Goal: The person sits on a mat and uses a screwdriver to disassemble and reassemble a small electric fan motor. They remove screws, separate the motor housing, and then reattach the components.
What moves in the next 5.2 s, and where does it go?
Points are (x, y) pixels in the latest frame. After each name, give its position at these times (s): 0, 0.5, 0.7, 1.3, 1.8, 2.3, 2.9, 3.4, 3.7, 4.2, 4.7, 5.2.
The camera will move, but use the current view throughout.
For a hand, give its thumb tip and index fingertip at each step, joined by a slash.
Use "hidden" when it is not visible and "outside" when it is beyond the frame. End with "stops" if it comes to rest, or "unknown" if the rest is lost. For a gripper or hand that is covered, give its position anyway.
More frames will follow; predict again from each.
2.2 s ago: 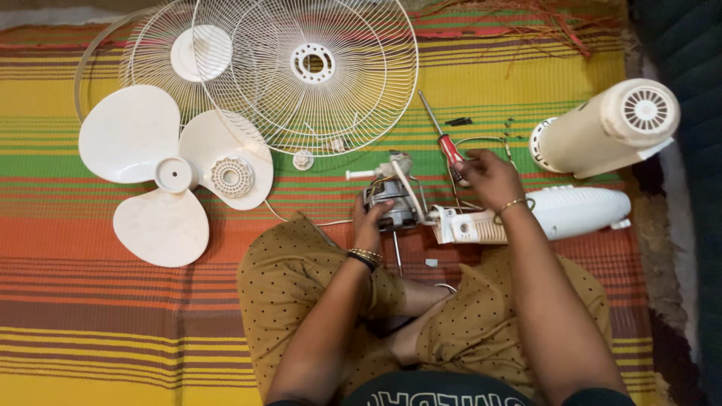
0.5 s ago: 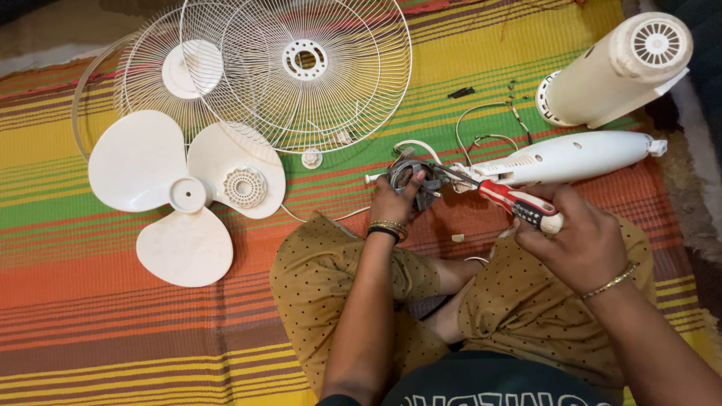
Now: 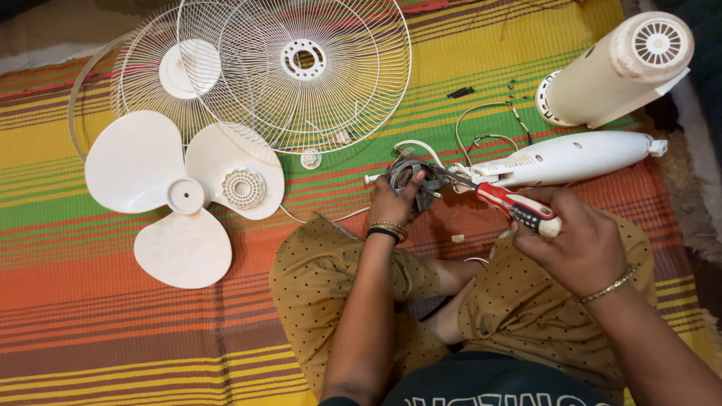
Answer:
flag-pattern screwdriver: (492, 195) (486, 184) (470, 183) (476, 164) (484, 165) (466, 162) (467, 150) (458, 155) (445, 158) (464, 124) (463, 132) (475, 141)
left hand: (423, 175)/(387, 182) (423, 175)/(387, 179) (422, 176)/(392, 183) (420, 168)/(388, 174) (415, 168)/(385, 168) (414, 166)/(386, 165) (405, 156)/(375, 161) (404, 164)/(383, 168) (409, 163)/(383, 163) (411, 162)/(392, 170) (411, 161)/(390, 168) (410, 162)/(387, 168)
right hand: (515, 228)/(533, 197) (509, 215)/(515, 182) (497, 208)/(485, 185) (508, 179)/(493, 154) (486, 165)/(528, 164) (465, 176)/(480, 148) (466, 158)/(510, 137) (496, 162)/(466, 160) (486, 157)/(462, 155) (485, 124)/(472, 87) (460, 145)/(496, 118) (509, 153)/(482, 136)

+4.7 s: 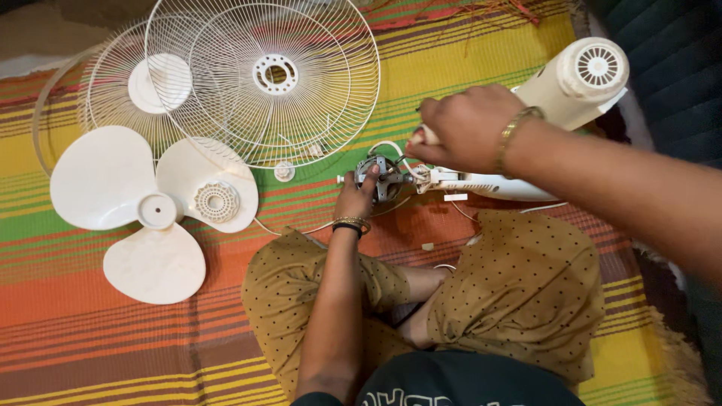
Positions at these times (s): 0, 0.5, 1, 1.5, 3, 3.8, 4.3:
flag-pattern screwdriver: (415, 141) (427, 149) (425, 146) (406, 147) (422, 147) (425, 124) (414, 137)
right hand: (412, 153)/(444, 128) (457, 159)/(434, 144) (442, 155)/(439, 141) (435, 129)/(423, 118) (424, 143)/(447, 131) (428, 138)/(439, 125) (417, 156)/(415, 132)

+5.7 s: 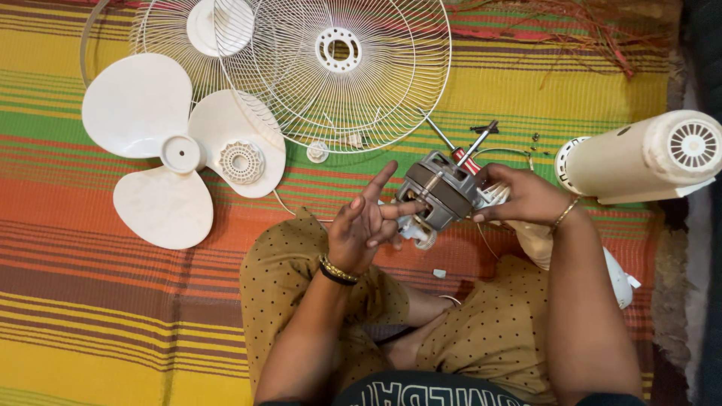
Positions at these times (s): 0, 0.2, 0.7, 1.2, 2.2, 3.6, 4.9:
gray metal fan motor with white gearbox: (437, 194) (427, 192) (422, 194) (422, 187) (422, 178) (462, 209) (454, 187)
long white fan stand column: (541, 242) (569, 247) (560, 245) (560, 245) (553, 243) (576, 244) (568, 242)
left hand: (360, 195)/(394, 165) (367, 187)/(391, 168) (380, 184)/(386, 179) (405, 187)/(396, 174) (424, 208)/(422, 137) (463, 194)/(472, 156) (443, 166)/(430, 144)
right hand: (479, 221)/(475, 185) (456, 228)/(463, 185) (441, 220)/(458, 192) (432, 217)/(451, 170) (432, 197)/(442, 170) (493, 214)/(491, 173) (479, 192)/(486, 159)

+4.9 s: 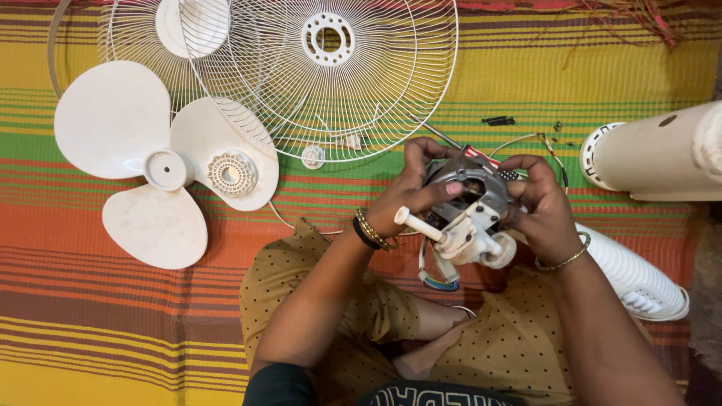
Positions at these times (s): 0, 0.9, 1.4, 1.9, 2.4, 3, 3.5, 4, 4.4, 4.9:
gray metal fan motor with white gearbox: (467, 205) (446, 200) (437, 201) (440, 196) (448, 195) (453, 203) (447, 180) (476, 165) (488, 158) (484, 152)
long white fan stand column: (601, 259) (603, 275) (597, 273) (592, 273) (594, 272) (605, 278) (599, 265) (602, 278) stops
left hand: (454, 185)/(439, 153) (400, 252)/(404, 176) (420, 229)/(403, 173) (411, 205)/(406, 170) (426, 223)/(408, 171) (423, 239)/(416, 168) (414, 196)/(407, 156) (391, 186)/(419, 157) (414, 196)/(453, 180) (421, 196)/(453, 180)
right hand: (497, 211)/(505, 168) (475, 194)/(481, 162) (459, 198)/(466, 168) (464, 190)/(464, 168) (478, 191)/(477, 165) (481, 202)/(486, 169) (470, 172)/(471, 151) (501, 166)/(510, 138) (521, 165)/(543, 138) (513, 160)/(533, 136)

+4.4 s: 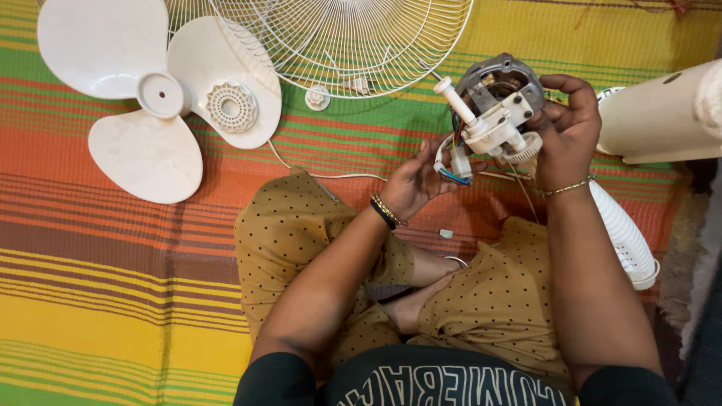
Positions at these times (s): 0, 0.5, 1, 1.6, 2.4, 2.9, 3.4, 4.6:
gray metal fan motor with white gearbox: (498, 105) (493, 101) (494, 95) (472, 117) (450, 127) (443, 142) (437, 147) (422, 149)
long white fan stand column: (604, 220) (599, 220) (603, 227) (596, 223) (589, 223) stops
left hand: (423, 140)/(459, 131) (428, 144)/(458, 132) (431, 145)/(449, 132) (447, 160)/(455, 150) (404, 138)/(409, 132) (420, 161)/(422, 93) (421, 170)/(425, 103) (412, 148)/(408, 113)
right hand: (529, 110)/(552, 85) (521, 107)/(541, 85) (521, 98)/(537, 78) (496, 112)/(498, 92) (479, 125)/(488, 103) (464, 146)/(480, 114) (460, 150)/(469, 115) (451, 156)/(451, 127)

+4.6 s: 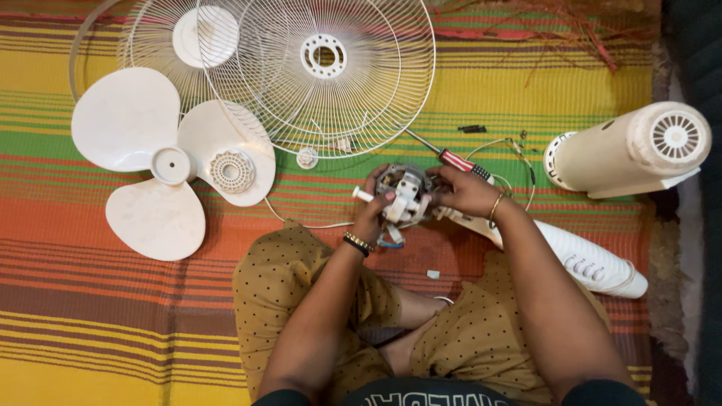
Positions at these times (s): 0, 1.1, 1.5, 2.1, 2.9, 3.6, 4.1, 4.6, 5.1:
gray metal fan motor with white gearbox: (403, 195) (404, 202) (399, 210) (396, 217) (392, 223) (393, 217) (399, 179) stops
long white fan stand column: (557, 248) (538, 236) (535, 237) (531, 239) (530, 240) (530, 241) (539, 230) (537, 229) (542, 234)
left hand: (392, 195)/(388, 164) (368, 221)/(395, 163) (362, 230)/(391, 169) (341, 224)/(382, 182) (343, 230)/(376, 192) (351, 234)/(380, 180) (361, 181)/(370, 162) (400, 181)/(378, 180) (395, 179)/(385, 175)
right hand: (428, 199)/(427, 173) (429, 230)/(444, 202) (427, 240)/(439, 216) (421, 249)/(434, 230) (418, 253)/(430, 240) (416, 246)/(431, 226) (416, 210)/(422, 188) (411, 205)/(413, 197) (410, 209)/(411, 205)

